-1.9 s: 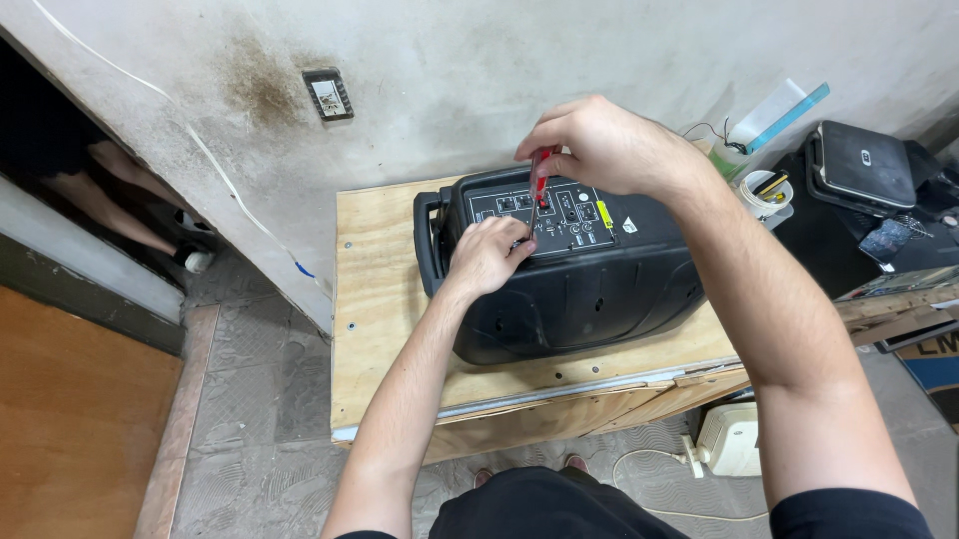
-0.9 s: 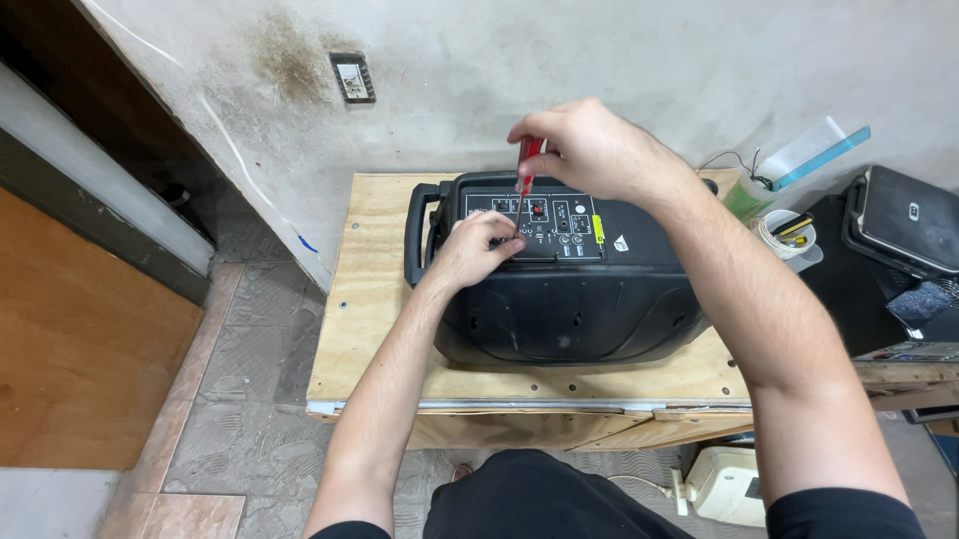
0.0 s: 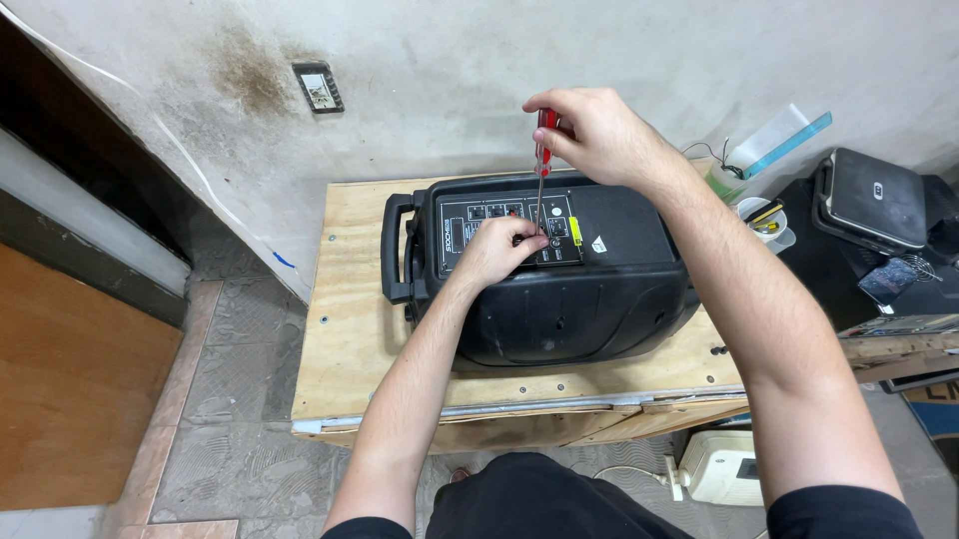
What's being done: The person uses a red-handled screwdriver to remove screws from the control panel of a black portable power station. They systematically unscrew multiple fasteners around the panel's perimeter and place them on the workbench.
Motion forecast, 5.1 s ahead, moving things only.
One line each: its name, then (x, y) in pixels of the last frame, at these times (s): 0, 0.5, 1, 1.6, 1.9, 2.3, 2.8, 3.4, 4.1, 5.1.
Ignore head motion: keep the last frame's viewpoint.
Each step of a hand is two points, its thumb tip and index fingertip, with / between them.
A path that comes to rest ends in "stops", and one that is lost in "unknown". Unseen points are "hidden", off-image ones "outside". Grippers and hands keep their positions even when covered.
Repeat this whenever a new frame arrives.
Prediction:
red-handled screwdriver: (542, 168) (545, 176) (549, 182) (556, 182) (558, 182) (557, 183) (554, 183) (556, 181) (558, 183) (553, 192)
right hand: (538, 132)/(528, 112) (548, 148)/(530, 130) (573, 154)/(540, 149) (573, 155)/(557, 156) (580, 155)/(559, 157) (576, 156)/(558, 163) (572, 156)/(558, 162) (564, 156)/(552, 147) (574, 158)/(559, 163) (538, 169)/(574, 156)

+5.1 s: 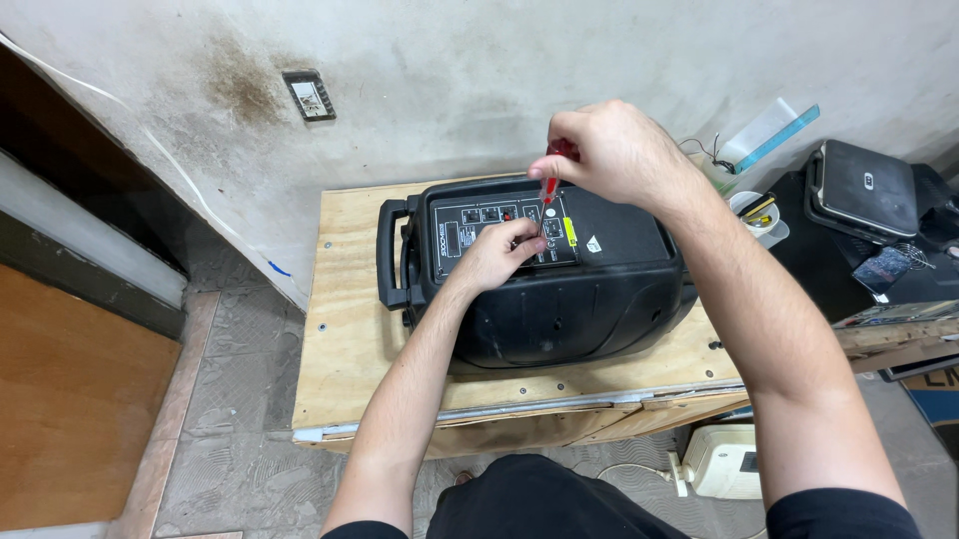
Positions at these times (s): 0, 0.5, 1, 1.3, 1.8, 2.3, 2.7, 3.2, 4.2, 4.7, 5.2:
red-handled screwdriver: (547, 195) (547, 194) (546, 200) (549, 195) (538, 194) (549, 200) (554, 200) (549, 200) (545, 204) (551, 207) (585, 159)
left hand: (544, 241)/(540, 247) (545, 243)/(548, 243) (546, 242)/(548, 243) (544, 241)/(549, 239) (541, 237)/(542, 250) (546, 239)/(547, 249) (547, 242)/(550, 243) (547, 243)/(543, 252) (547, 243)/(544, 255) (548, 248)/(540, 260) (589, 209)/(569, 223)
right hand: (531, 171)/(567, 157) (539, 177)/(533, 143) (549, 172)/(532, 157) (537, 168)/(550, 150) (557, 161)/(526, 146) (556, 161)/(547, 168) (556, 177)/(558, 161) (538, 184)/(561, 163) (531, 199)/(550, 171) (532, 191)/(555, 172) (574, 124)/(583, 112)

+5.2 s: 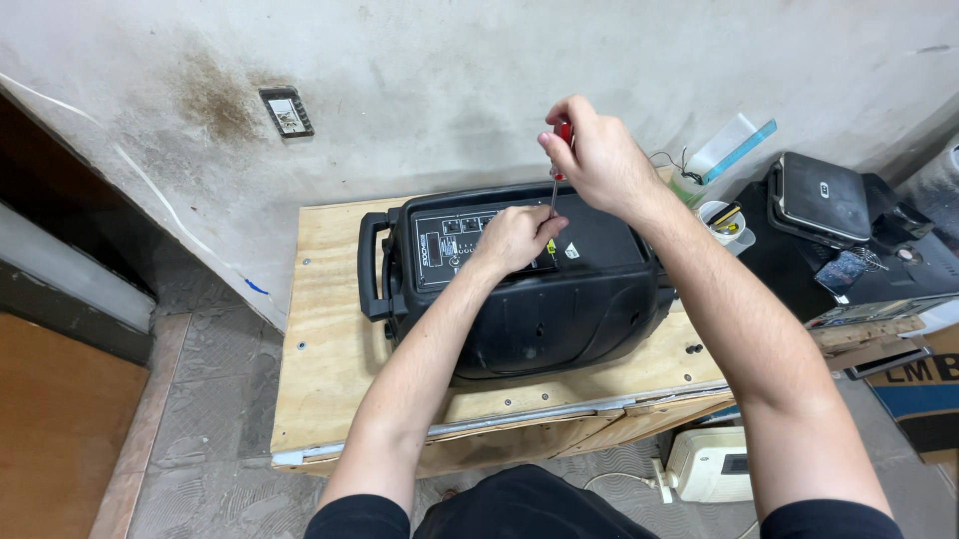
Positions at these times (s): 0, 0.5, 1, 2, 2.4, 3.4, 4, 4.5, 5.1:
red-handled screwdriver: (557, 171) (562, 178) (566, 179) (575, 189) (563, 185) (574, 189) (580, 196) (571, 192) (573, 200)
left hand: (564, 219)/(545, 233) (568, 239)/(558, 242) (567, 247)/(565, 242) (569, 248)/(567, 243) (567, 245)/(564, 248) (570, 252)/(567, 246) (572, 250)/(565, 245) stops
right hand: (546, 137)/(554, 126) (551, 139)/(559, 131) (550, 148)/(558, 132) (561, 167)/(585, 150) (558, 158)/(550, 140) (570, 166)/(560, 147) (561, 178)/(581, 166) (558, 190)/(570, 154) (591, 168)/(575, 154)

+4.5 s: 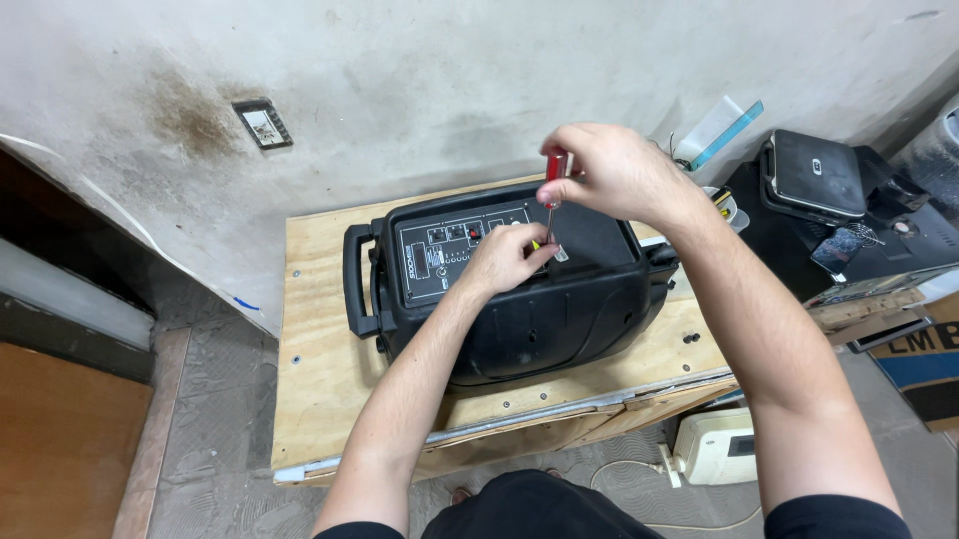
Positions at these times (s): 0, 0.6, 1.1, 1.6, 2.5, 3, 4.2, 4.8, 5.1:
red-handled screwdriver: (553, 196) (555, 205) (556, 206) (560, 206) (559, 214) (563, 213) (559, 207) (576, 92) (558, 107)
left hand: (553, 251)/(549, 243) (556, 248)/(548, 244) (558, 246)/(553, 244) (558, 245)/(551, 243) (560, 251)/(544, 256) (559, 251)/(550, 255) (561, 253)/(551, 252) (520, 210)/(518, 215) (537, 143)/(517, 121)
right hand: (539, 195)/(549, 157) (572, 171)/(555, 157) (556, 186)/(548, 166) (548, 194)/(571, 169) (567, 195)/(571, 174) (561, 197)/(565, 177) (553, 243)/(550, 220) (558, 120)/(552, 129) (539, 141)/(539, 150)

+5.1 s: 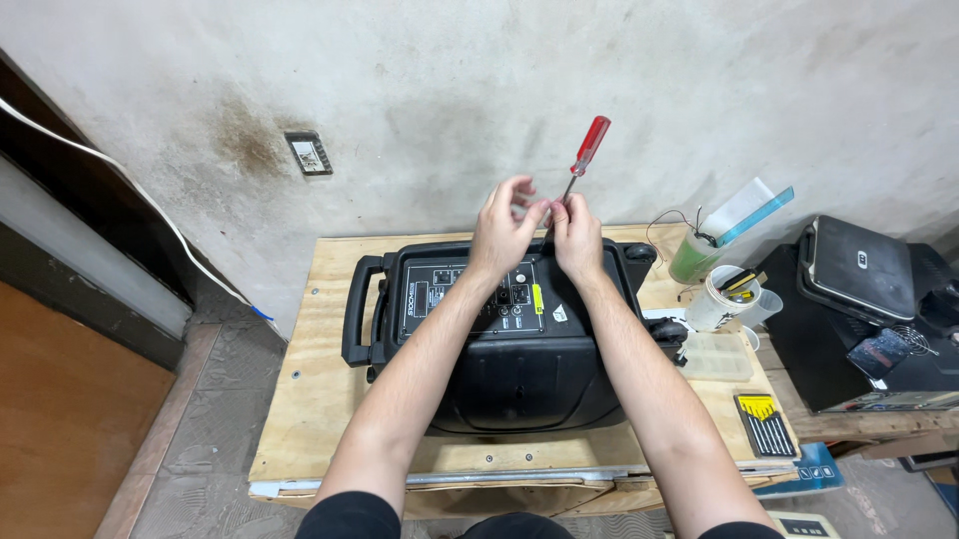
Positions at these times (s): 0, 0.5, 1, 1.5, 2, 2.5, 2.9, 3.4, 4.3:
red-handled screwdriver: (577, 171) (554, 187) (551, 188) (550, 189) (551, 192) (543, 188) (537, 185) (540, 188) (545, 198)
left hand: (547, 203)/(531, 180) (572, 172)/(568, 140) (569, 171)/(562, 138) (567, 173)/(561, 140) (567, 173)/(559, 140) (551, 165)/(539, 133) (542, 162)/(532, 132) (548, 166)/(536, 133) (564, 176)/(543, 135)
right hand: (555, 200)/(554, 208) (546, 217)/(546, 222) (547, 219)/(548, 228) (547, 222)/(548, 229) (542, 223)/(546, 231) (534, 275)/(534, 265) (540, 267)/(533, 261) (532, 270)/(534, 262) (532, 246)/(531, 236)

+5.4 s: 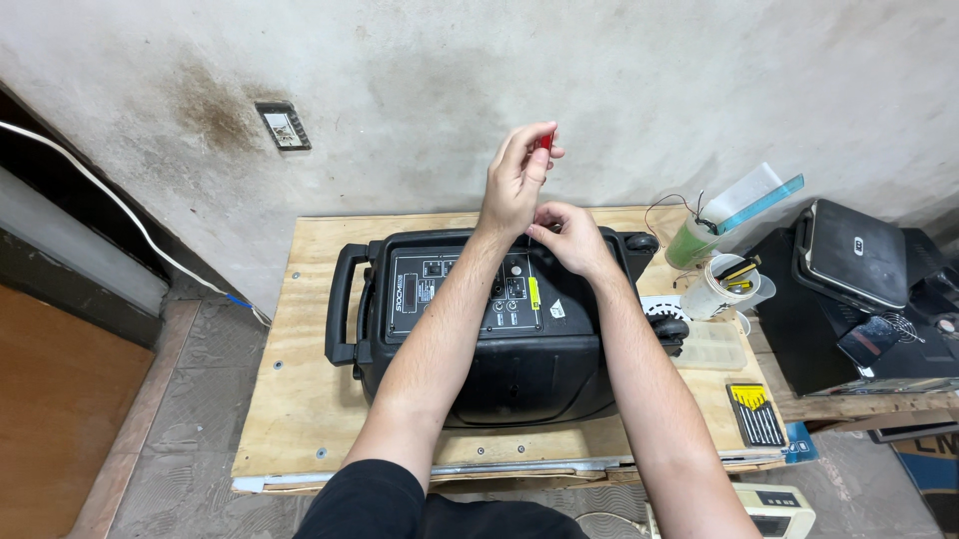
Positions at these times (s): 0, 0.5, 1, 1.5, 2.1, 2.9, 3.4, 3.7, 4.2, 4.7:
red-handled screwdriver: (539, 180) (544, 181) (541, 178) (539, 180) (545, 182) (542, 186) (543, 184) (541, 180) (471, 183) (393, 218)
left hand: (540, 147)/(553, 123) (538, 150)/(557, 130) (536, 150)/(548, 120) (548, 149)/(547, 120) (539, 149)/(550, 124) (537, 150)/(554, 131) (536, 149)/(554, 123) (533, 148)/(554, 128) (452, 143)/(451, 115) (368, 172)/(379, 151)
right hand: (526, 228)/(527, 219) (531, 227)/(522, 216) (528, 219)/(515, 204) (527, 220)/(517, 204) (529, 225)/(524, 215) (530, 223)/(521, 214) (526, 228)/(520, 219) (524, 237)/(521, 233) (500, 245)/(498, 237) (396, 297)/(403, 299)

